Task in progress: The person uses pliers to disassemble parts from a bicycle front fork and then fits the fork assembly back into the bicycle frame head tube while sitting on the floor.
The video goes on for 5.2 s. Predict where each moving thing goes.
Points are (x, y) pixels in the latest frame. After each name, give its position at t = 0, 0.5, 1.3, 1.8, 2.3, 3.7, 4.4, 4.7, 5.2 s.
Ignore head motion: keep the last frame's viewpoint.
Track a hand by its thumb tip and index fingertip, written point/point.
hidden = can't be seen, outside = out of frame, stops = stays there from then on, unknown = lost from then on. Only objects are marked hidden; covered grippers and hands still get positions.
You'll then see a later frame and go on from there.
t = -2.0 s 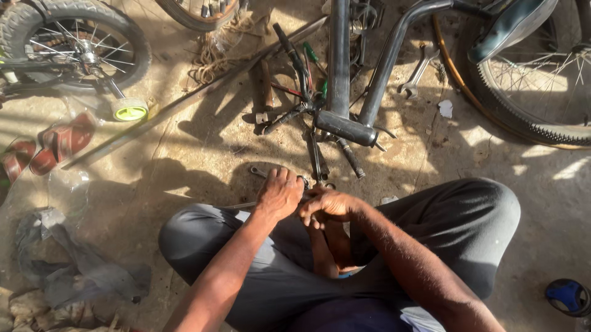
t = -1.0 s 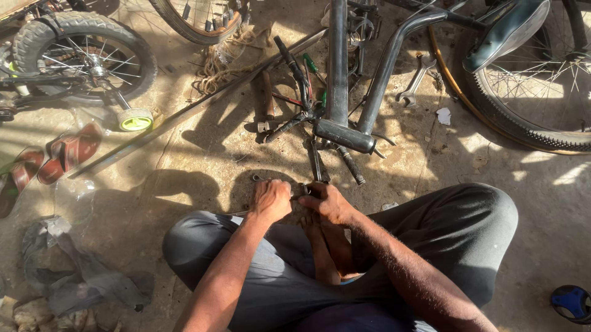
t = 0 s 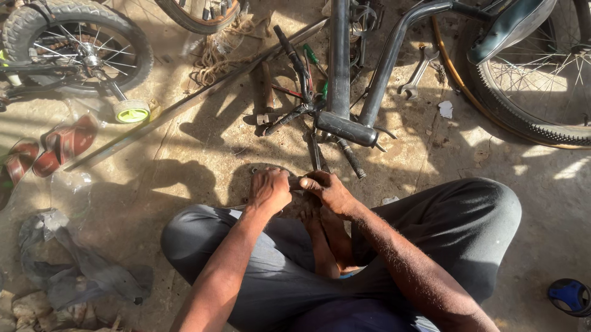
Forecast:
bicycle front wheel with black fork and mudguard: (540, 69) (540, 69) (540, 69) (540, 69) (540, 69) (540, 69) (540, 69) (578, 48) (559, 41)
short dark metal tube: (294, 183) (296, 182) (296, 189) (298, 185) (297, 181) (281, 166) stops
left hand: (283, 184)/(280, 185) (282, 185)/(282, 189) (281, 199)/(280, 200) (281, 186)/(279, 192) (281, 177)/(280, 185) (279, 149)/(270, 138) (356, 140)/(373, 113) (340, 158)/(355, 124) (342, 136)/(345, 124)
right hand: (303, 184)/(305, 173) (301, 187)/(302, 178) (305, 199)/(306, 179) (311, 182)/(308, 174) (309, 184)/(305, 175) (449, 196)/(447, 179) (500, 143)/(507, 139) (519, 107)/(530, 111) (507, 91)/(516, 96)

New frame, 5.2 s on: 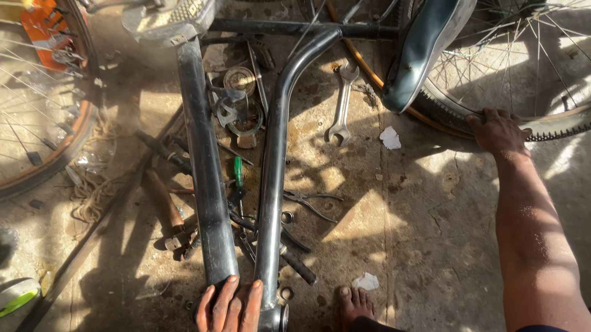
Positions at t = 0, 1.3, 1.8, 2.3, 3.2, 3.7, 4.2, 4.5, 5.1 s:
bicycle front wheel with black fork and mudguard: (517, 41) (463, 253) (469, 228) (492, 250) outside outside outside outside outside
left hand: (258, 298)/(256, 284) (206, 324)/(200, 298) outside outside unknown
right hand: (467, 117)/(481, 114) (443, 330)/(442, 324) (496, 179)/(513, 176) (535, 196)/(545, 197) unknown

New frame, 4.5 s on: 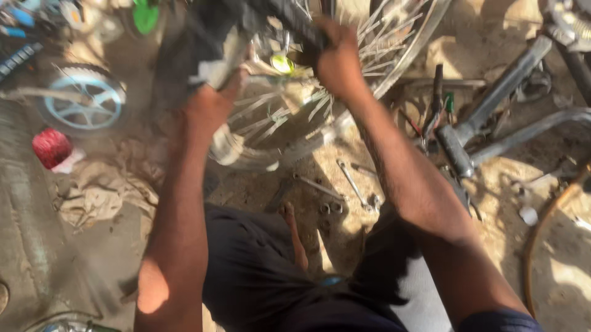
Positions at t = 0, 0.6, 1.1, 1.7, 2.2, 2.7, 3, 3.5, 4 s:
bicycle front wheel with black fork and mudguard: (309, 60) (313, 74) (304, 70) (322, 73) (338, 74) (338, 63) (334, 58) stops
silver combination wrench: (353, 184) (353, 184) (353, 184) (353, 184) (353, 184) (345, 189) (352, 173) (379, 114) (378, 117)
left hand: (244, 80)/(224, 78) (235, 98)/(173, 40) (262, 80)/(237, 15) (282, 85)/(245, 22) (291, 88)/(254, 26) (289, 95)/(246, 32) (279, 99)/(242, 35) (291, 93)/(247, 31) (288, 93)/(244, 31)
right hand: (294, 54)/(304, 42) (324, 76)/(328, 62) (309, 70)/(317, 51) (355, 45)/(368, 28) (382, 93)/(401, 77) (348, 202)/(350, 196) (356, 178)/(353, 179) (375, 120)/(363, 117) (366, 126)/(357, 127)

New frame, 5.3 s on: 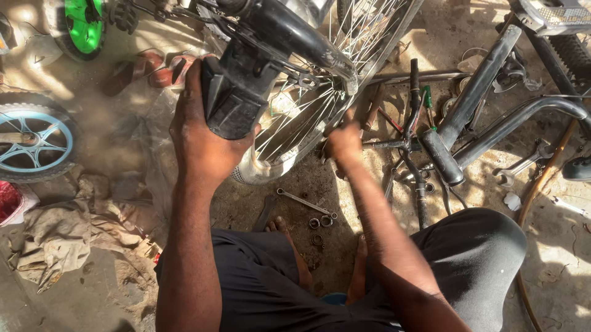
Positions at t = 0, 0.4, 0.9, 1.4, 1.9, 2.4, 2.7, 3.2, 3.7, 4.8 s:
bicycle front wheel with black fork and mudguard: (309, 74) (313, 83) (305, 66) (299, 75) (303, 68) (302, 60) (301, 61) (308, 55) (335, 60) (315, 99)
silver combination wrench: (347, 118) (341, 127) (322, 131) (323, 134) (381, 89) (332, 131) (360, 124) (355, 151) (349, 181) (349, 181)
left hand: (258, 122)/(197, 59) (257, 130)/(204, 66) (252, 126)/(188, 58) (249, 131)/(183, 70) (241, 135)/(169, 75) (239, 128)/(167, 62) (235, 132)/(170, 69) (233, 134)/(171, 67) (224, 114)/(170, 100) (211, 68)/(217, 82)
right hand: (335, 117)/(332, 109) (341, 145)/(338, 142) (321, 153)/(320, 160) (309, 168)/(311, 170) (374, 90)/(371, 89) (319, 146)/(316, 139) (351, 128)/(353, 126) (347, 94)/(353, 80) (298, 84)/(316, 73) (301, 147)/(290, 152)

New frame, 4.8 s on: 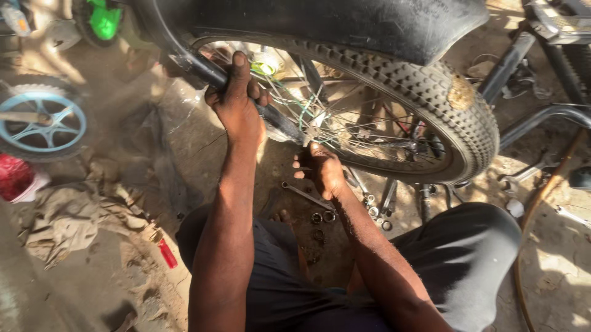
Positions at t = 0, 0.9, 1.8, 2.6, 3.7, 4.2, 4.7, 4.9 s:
bicycle front wheel with black fork and mudguard: (337, 97) (332, 101) (320, 86) (339, 74) (339, 72) (337, 65) (345, 63) (336, 74)
silver combination wrench: (358, 181) (358, 181) (366, 178) (323, 143) (345, 124) (327, 136) (343, 115) (338, 139)
left hand: (243, 57)/(246, 72) (250, 67)/(255, 78) (240, 61)/(238, 61) (258, 50)/(252, 63) (260, 50)/(258, 64) (263, 40)/(261, 55) (270, 50)/(268, 63) (267, 49)/(264, 66)
right hand: (315, 144)/(303, 148) (322, 188)/(321, 185) (373, 161)/(375, 156) (324, 135)/(316, 136) (342, 135)/(347, 145) (335, 134)/(330, 130) (346, 140)/(360, 143) (353, 140)/(349, 137)

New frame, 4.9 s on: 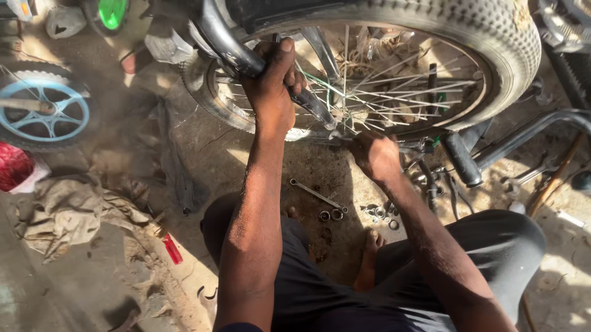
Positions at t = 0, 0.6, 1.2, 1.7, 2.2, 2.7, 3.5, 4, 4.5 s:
bicycle front wheel with black fork and mudguard: (356, 74) (358, 75) (340, 62) (300, 68) (249, 156) (270, 156) (282, 154) (279, 158) (283, 154)
silver combination wrench: (349, 139) (357, 127) (554, 25) (495, 65) (342, 161) (338, 153) (334, 155) (332, 156) hidden
left hand: (287, 47)/(282, 64) (285, 59)/(280, 71) (269, 56)/(265, 56) (189, 48)/(191, 47) (178, 93)/(177, 89) (206, 86)/(207, 81) (232, 65)/(232, 68) (220, 58)/(221, 61) (232, 66)/(232, 70)
right hand: (359, 141)/(354, 138) (367, 138)/(376, 138) (536, 53)/(532, 61) (477, 94)/(470, 96) (341, 175)/(337, 161) (339, 167)/(333, 152) (382, 229)/(391, 227) (333, 186)/(339, 186) (392, 154)/(389, 151)

